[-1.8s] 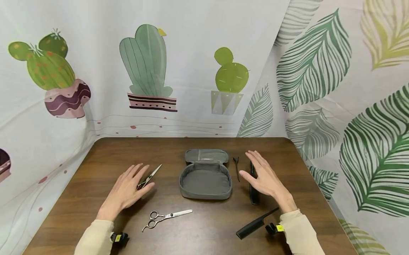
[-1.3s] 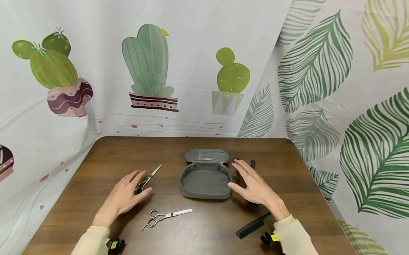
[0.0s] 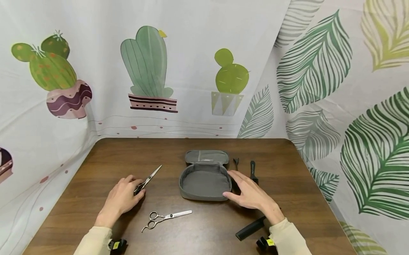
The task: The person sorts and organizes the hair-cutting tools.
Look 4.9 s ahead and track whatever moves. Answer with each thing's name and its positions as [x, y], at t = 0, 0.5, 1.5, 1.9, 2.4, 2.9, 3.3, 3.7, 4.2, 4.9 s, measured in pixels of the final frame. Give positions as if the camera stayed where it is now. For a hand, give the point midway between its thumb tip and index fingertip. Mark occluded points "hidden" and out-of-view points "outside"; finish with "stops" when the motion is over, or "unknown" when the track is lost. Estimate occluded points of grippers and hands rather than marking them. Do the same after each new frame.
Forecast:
silver pointed hair-cutting scissors: [148, 180] [148, 180] [150, 179] [149, 178] [151, 179] [158, 175] [168, 173] [181, 175] [194, 180] [201, 181]
left hand: [141, 186] [140, 186] [140, 187] [141, 185] [142, 186] [149, 180] [159, 179] [171, 180] [182, 183] [188, 184]

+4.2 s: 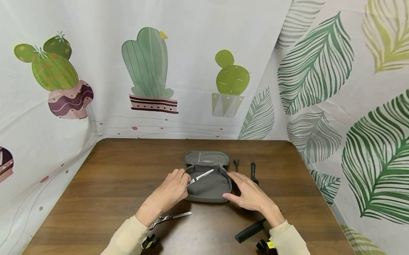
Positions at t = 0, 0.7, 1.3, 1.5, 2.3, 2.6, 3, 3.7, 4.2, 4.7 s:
silver pointed hair-cutting scissors: [194, 181] [201, 182] [205, 184] [206, 185] [205, 186] [206, 185] [206, 181] [208, 178] [206, 181] [206, 181]
left hand: [181, 184] [188, 185] [192, 186] [192, 186] [195, 187] [201, 183] [196, 178] [195, 176] [195, 182] [195, 182]
right hand: [221, 182] [210, 178] [203, 183] [203, 184] [205, 184] [206, 183] [209, 180] stops

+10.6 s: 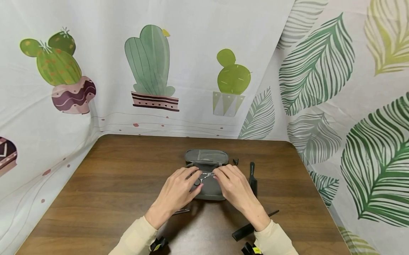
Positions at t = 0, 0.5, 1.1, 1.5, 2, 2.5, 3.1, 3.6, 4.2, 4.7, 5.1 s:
silver pointed hair-cutting scissors: [207, 175] [207, 175] [206, 174] [203, 171] [198, 164] [189, 160] [183, 158] [178, 156] stops
left hand: [197, 178] [197, 178] [196, 177] [192, 176] [183, 171] [176, 167] [172, 164] [169, 161] [169, 157] stops
right hand: [210, 174] [209, 173] [208, 173] [212, 168] [220, 164] [220, 168] [220, 172] stops

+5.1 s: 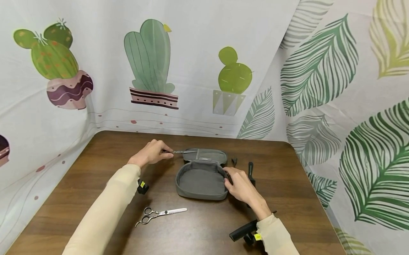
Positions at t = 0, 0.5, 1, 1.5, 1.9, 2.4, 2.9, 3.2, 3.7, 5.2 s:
silver pointed hair-cutting scissors: [177, 152] [176, 151] [180, 149] [185, 149] [189, 149] [193, 149] stops
left hand: [169, 153] [168, 152] [172, 150] [177, 149] [182, 149] [186, 148] [187, 148] [189, 148] [194, 149] [196, 148]

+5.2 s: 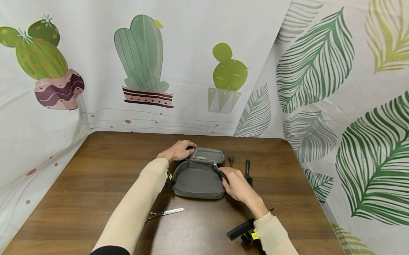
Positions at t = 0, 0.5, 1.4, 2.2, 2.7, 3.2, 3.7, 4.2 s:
left hand: [192, 148] [193, 148] [188, 144] [170, 164] [154, 179] [154, 196] [157, 209] [153, 213]

